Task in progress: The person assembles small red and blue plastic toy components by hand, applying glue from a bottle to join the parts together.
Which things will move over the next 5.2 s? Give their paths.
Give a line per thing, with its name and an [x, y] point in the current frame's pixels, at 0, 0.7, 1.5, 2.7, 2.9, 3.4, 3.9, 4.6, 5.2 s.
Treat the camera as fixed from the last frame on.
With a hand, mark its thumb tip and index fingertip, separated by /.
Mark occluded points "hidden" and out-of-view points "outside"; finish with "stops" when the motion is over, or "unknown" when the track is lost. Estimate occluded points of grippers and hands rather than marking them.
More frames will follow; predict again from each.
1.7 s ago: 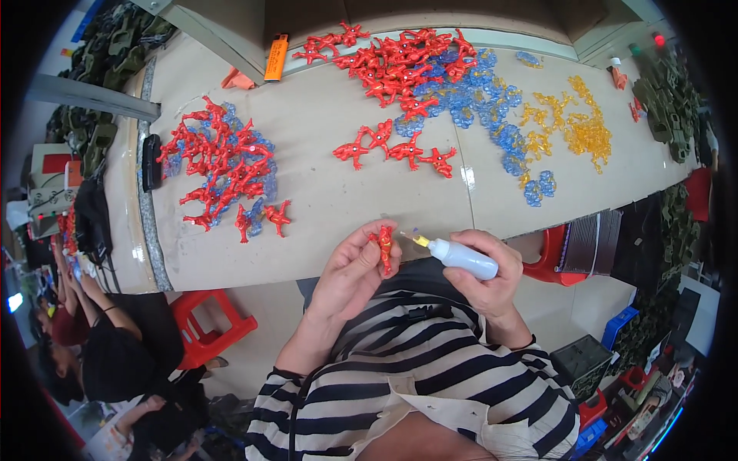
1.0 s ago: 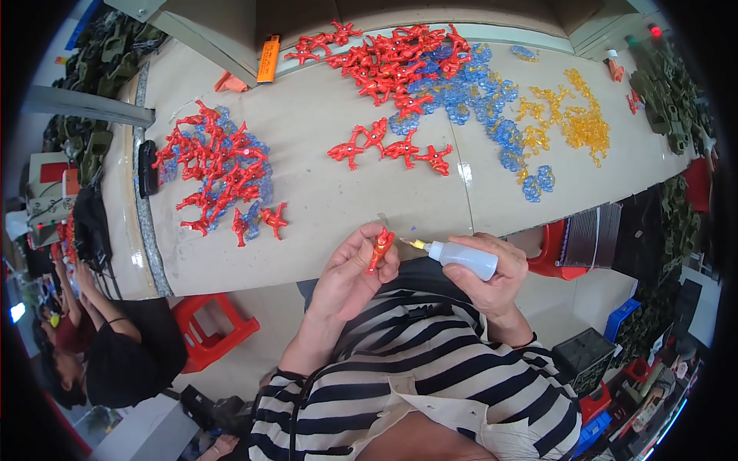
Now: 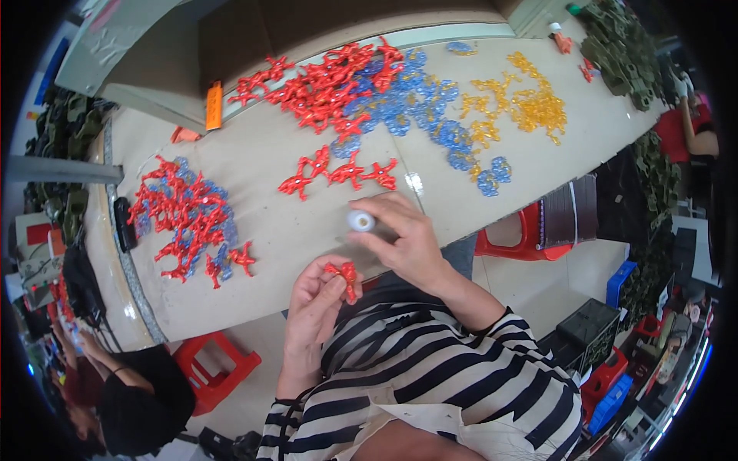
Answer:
glue bottle with yellow nozzle: [361, 220] [357, 220] [357, 220] [357, 220] [357, 220] [357, 220] [357, 220] [418, 268] [401, 279]
red plastic toy figure: [345, 278] [369, 276] [364, 283] [361, 295] [360, 295] [355, 297] [307, 266] [245, 221] [245, 221]
red plastic toy figure: [296, 183] [296, 183] [296, 183] [296, 183] [296, 183] [296, 183] [296, 183] [330, 264] [324, 260]
translucent blue plastic toy base: [461, 158] [406, 234] [394, 286] [376, 312] [375, 310] [373, 312] [319, 273] [253, 219] [253, 219]
left hand: [338, 278]/[345, 260] [361, 277]/[372, 259] [360, 285]/[363, 274] [371, 306]/[366, 296] [367, 298]/[368, 295] [363, 297]/[366, 296] [273, 212]/[263, 187] [317, 266]/[319, 249] [315, 265]/[321, 248]
right hand: [361, 235]/[360, 204] [415, 243]/[420, 224] [395, 285]/[390, 273] [381, 315]/[383, 298] [381, 311]/[383, 297] [377, 310]/[377, 297] [369, 241]/[378, 210] [400, 277]/[407, 244] [387, 286]/[388, 257]

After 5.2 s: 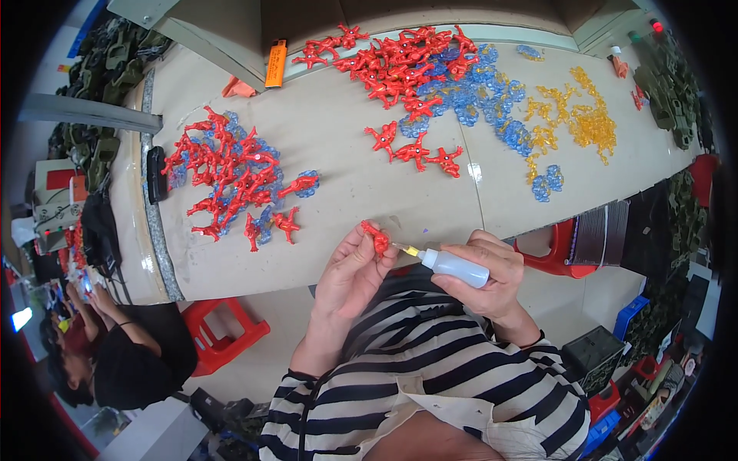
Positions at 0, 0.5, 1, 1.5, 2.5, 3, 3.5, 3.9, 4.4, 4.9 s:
glue bottle with yellow nozzle: [455, 267] [458, 272] [476, 262] [420, 203] stops
red plastic toy figure: [376, 237] [378, 239] [377, 240] [376, 249] [426, 264] [420, 265] [422, 268] [417, 275] [416, 285] [392, 273]
translucent blue plastic toy base: [541, 188] [541, 188] [541, 188] [541, 188] [449, 258] [445, 270] [441, 276] [435, 291] [430, 302] [411, 275]
left hand: [366, 241]/[374, 224] [363, 236]/[379, 227] [365, 241]/[378, 227] [367, 256]/[373, 234] [416, 269]/[426, 251] [419, 271]/[413, 263] [422, 274]/[415, 265] [417, 283]/[410, 278] [418, 288]/[413, 286] [386, 271]/[394, 264]
right hand: [437, 273]/[446, 244] [439, 279]/[448, 249] [450, 275]/[459, 244] [433, 218]/[440, 191] [450, 263]/[445, 242] [446, 268]/[442, 254] [442, 275]/[443, 261] [434, 293]/[442, 275] [428, 304]/[436, 288] [425, 284]/[431, 260]

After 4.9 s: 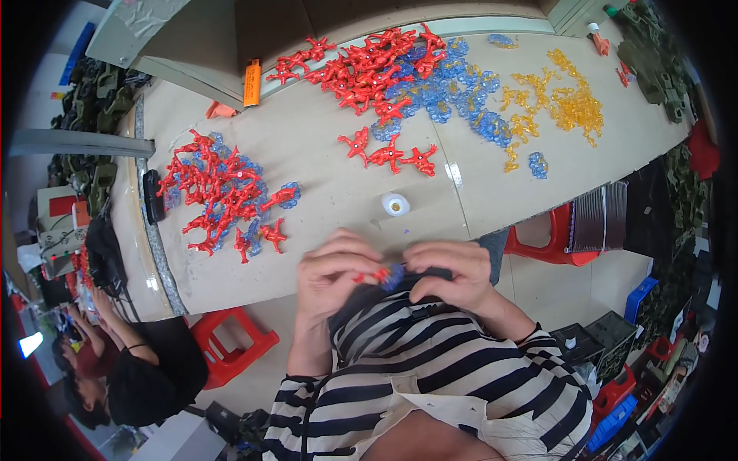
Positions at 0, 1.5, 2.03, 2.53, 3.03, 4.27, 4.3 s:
glue bottle with yellow nozzle: [394, 205] [439, 270] [446, 270] [455, 249] [404, 204] stops
red plastic toy figure: [374, 275] [307, 207] stops
red plastic toy figure: [386, 154] [364, 244] [370, 243] [369, 246] [361, 253] [408, 260] [405, 259]
translucent blue plastic toy base: [393, 277] [313, 200] stops
translucent blue plastic toy base: [537, 165] [537, 165] [537, 165] [537, 165] [537, 165] [439, 255] [437, 258]
left hand: [370, 274]/[376, 267] [338, 240]/[366, 232] [343, 239]/[372, 231] [355, 247]/[373, 238] [353, 258]/[362, 242] [399, 267]/[411, 252] [399, 268]/[411, 252]
right hand: [410, 284]/[412, 260] [424, 277]/[431, 245] [429, 277]/[434, 246] [434, 260]/[440, 228] [462, 195]/[466, 176] [437, 282]/[433, 235] [434, 286]/[427, 240]

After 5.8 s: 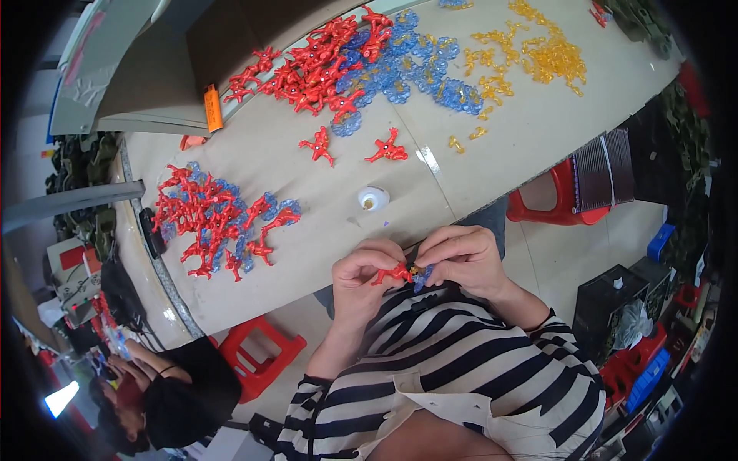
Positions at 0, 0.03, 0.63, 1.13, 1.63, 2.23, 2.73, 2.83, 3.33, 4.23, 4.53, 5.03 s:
glue bottle with yellow nozzle: [372, 199] [372, 199] [372, 199] [372, 199] [372, 199] [372, 199] [428, 207] [439, 211] [446, 243] [425, 261] [434, 264] [419, 217]
red plastic toy figure: [394, 274] [394, 274] [396, 278] [388, 292] [387, 289] [282, 231] stops
red plastic toy figure: [318, 146] [318, 146] [318, 146] [318, 146] [318, 146] [318, 146] [346, 166] [351, 190] [359, 234] [361, 256] [364, 255] [358, 254]
translucent blue plastic toy base: [423, 277] [423, 276] [419, 281] [407, 301] [412, 294] [290, 226] stops
left hand: [403, 282]/[388, 265] [404, 281]/[390, 265] [406, 282]/[399, 270] [389, 307]/[386, 287] [405, 301]/[396, 284] [315, 229]/[287, 207] [349, 176]/[335, 159] [356, 197]/[344, 178] [361, 241]/[344, 226] [347, 258]/[354, 227] [351, 259]/[358, 224] [353, 266]/[352, 229]
right hand: [426, 274]/[419, 263] [427, 274]/[419, 263] [420, 280]/[417, 265] [413, 300]/[411, 284] [411, 293]/[409, 280] [388, 217]/[388, 184] [413, 220]/[417, 185] [426, 223]/[431, 186] [431, 255]/[437, 217] [416, 269]/[415, 236] [422, 273]/[421, 237] [410, 235]/[408, 199]

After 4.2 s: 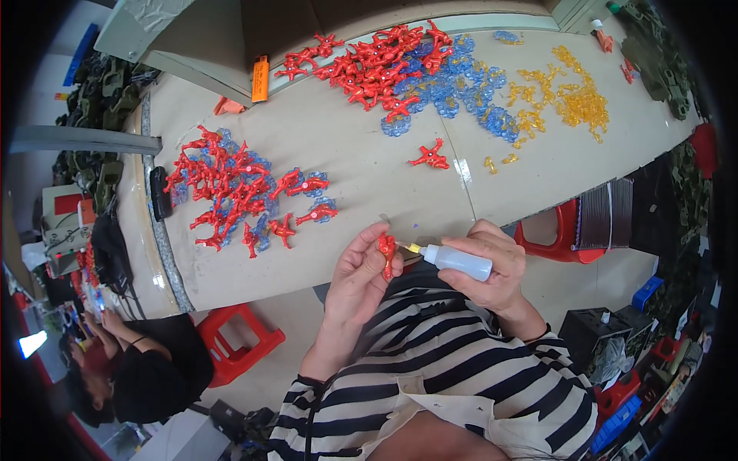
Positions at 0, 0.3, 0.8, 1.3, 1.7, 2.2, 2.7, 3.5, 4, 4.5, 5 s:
glue bottle with yellow nozzle: [458, 262] [467, 265] [455, 221] [397, 193] stops
red plastic toy figure: [386, 252] [389, 252] [383, 250] [375, 258] [390, 256] [415, 256] [413, 262] [413, 268] [406, 275] [404, 278] [402, 286]
translucent blue plastic toy base: hidden hidden hidden hidden [489, 140] [427, 241] [438, 261] [428, 274] [427, 279] [423, 288] [420, 298]
left hand: [374, 251]/[383, 223] [377, 253]/[387, 221] [377, 260]/[381, 225] [370, 263]/[373, 237] [387, 265]/[389, 238] [410, 264]/[415, 242] [410, 268]/[407, 258] [407, 270]/[408, 267] [411, 276]/[412, 268] [411, 278]/[409, 274] [411, 293]/[407, 285]
right hand: [440, 271]/[448, 239] [448, 274]/[453, 240] [440, 239]/[444, 204] [457, 178]/[461, 153] [493, 151]/[497, 134] [440, 260]/[435, 243] [439, 259]/[430, 241] [432, 276]/[428, 259] [427, 280]/[429, 262] [426, 287]/[430, 272] [421, 299]/[425, 284]

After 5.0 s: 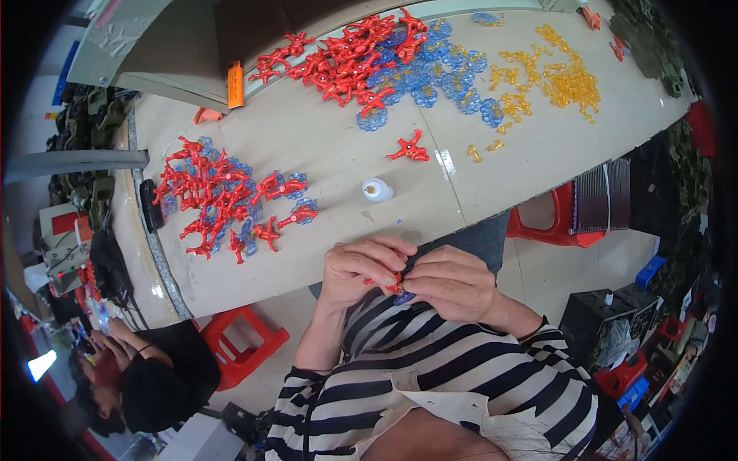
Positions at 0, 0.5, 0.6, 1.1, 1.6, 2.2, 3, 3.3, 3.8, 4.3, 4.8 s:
glue bottle with yellow nozzle: [376, 190] [376, 190] [376, 190] [376, 190] [376, 190] [376, 190] [376, 190] [389, 191] [489, 212] [450, 264] [456, 263]
red plastic toy figure: [389, 284] [385, 284] [385, 286] [382, 286] [382, 289] [383, 293] [326, 236] [323, 225] [319, 206] stops
red plastic toy figure: [409, 149] [409, 149] [409, 149] [409, 149] [409, 149] [409, 149] [409, 149] [409, 149] [414, 198] [377, 243] [382, 243]
translucent blue plastic toy base: [405, 296] [400, 292] [400, 293] [388, 304] [393, 302] [399, 307] [340, 232] [324, 202] stops
left hand: [398, 290]/[392, 283] [394, 287]/[392, 281] [392, 288]/[392, 282] [378, 292]/[372, 291] [389, 298]/[389, 291] [391, 291]/[398, 291] [334, 244]/[325, 225] [343, 213]/[333, 193] [413, 215]/[415, 195] [384, 253]/[380, 228] [388, 255]/[386, 228]
right hand: [408, 296]/[410, 282] [408, 296]/[412, 280] [407, 295]/[411, 279] [399, 311]/[404, 293] [402, 306]/[408, 289] [404, 311]/[409, 294] [408, 250]/[418, 211] [396, 210]/[400, 174] [469, 223]/[480, 193] [433, 272]/[440, 238] [437, 270]/[442, 237]

